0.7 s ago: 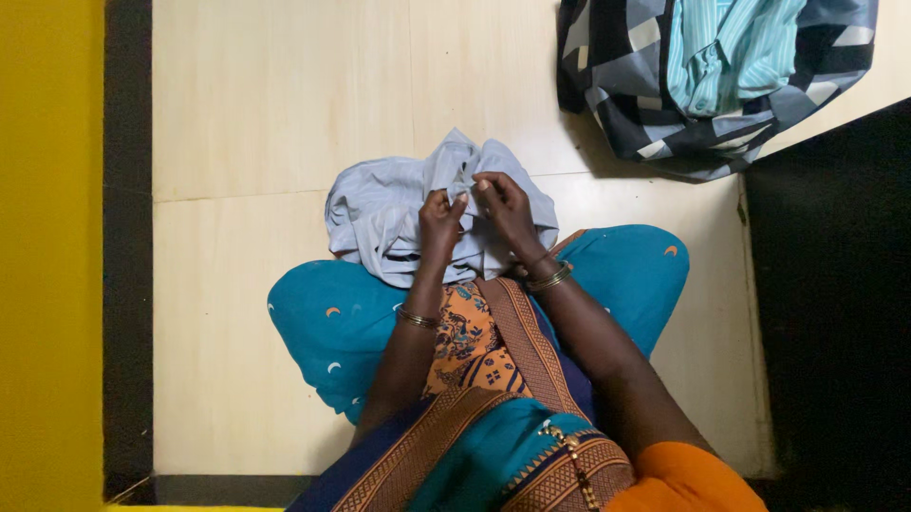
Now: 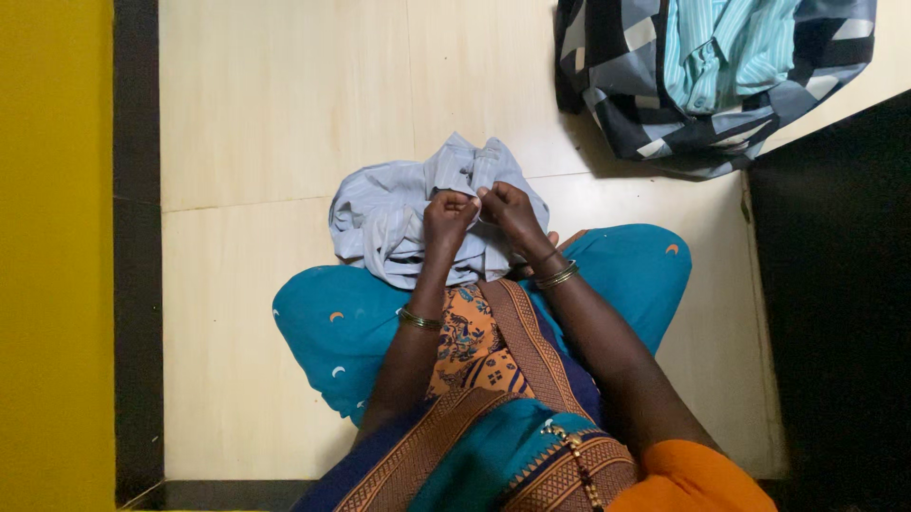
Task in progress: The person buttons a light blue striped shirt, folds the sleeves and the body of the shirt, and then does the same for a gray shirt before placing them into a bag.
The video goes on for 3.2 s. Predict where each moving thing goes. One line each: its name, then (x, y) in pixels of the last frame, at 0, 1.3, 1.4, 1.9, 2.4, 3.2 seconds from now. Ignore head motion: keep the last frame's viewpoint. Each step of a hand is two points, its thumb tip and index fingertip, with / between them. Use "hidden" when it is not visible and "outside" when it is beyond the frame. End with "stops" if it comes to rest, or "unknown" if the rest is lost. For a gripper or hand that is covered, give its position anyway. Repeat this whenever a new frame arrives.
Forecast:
right hand: (481, 191)/(489, 206) (474, 202)/(483, 199) (474, 202)/(483, 202) (476, 201)/(473, 196) (472, 206)/(477, 201) (478, 196)/(476, 192)

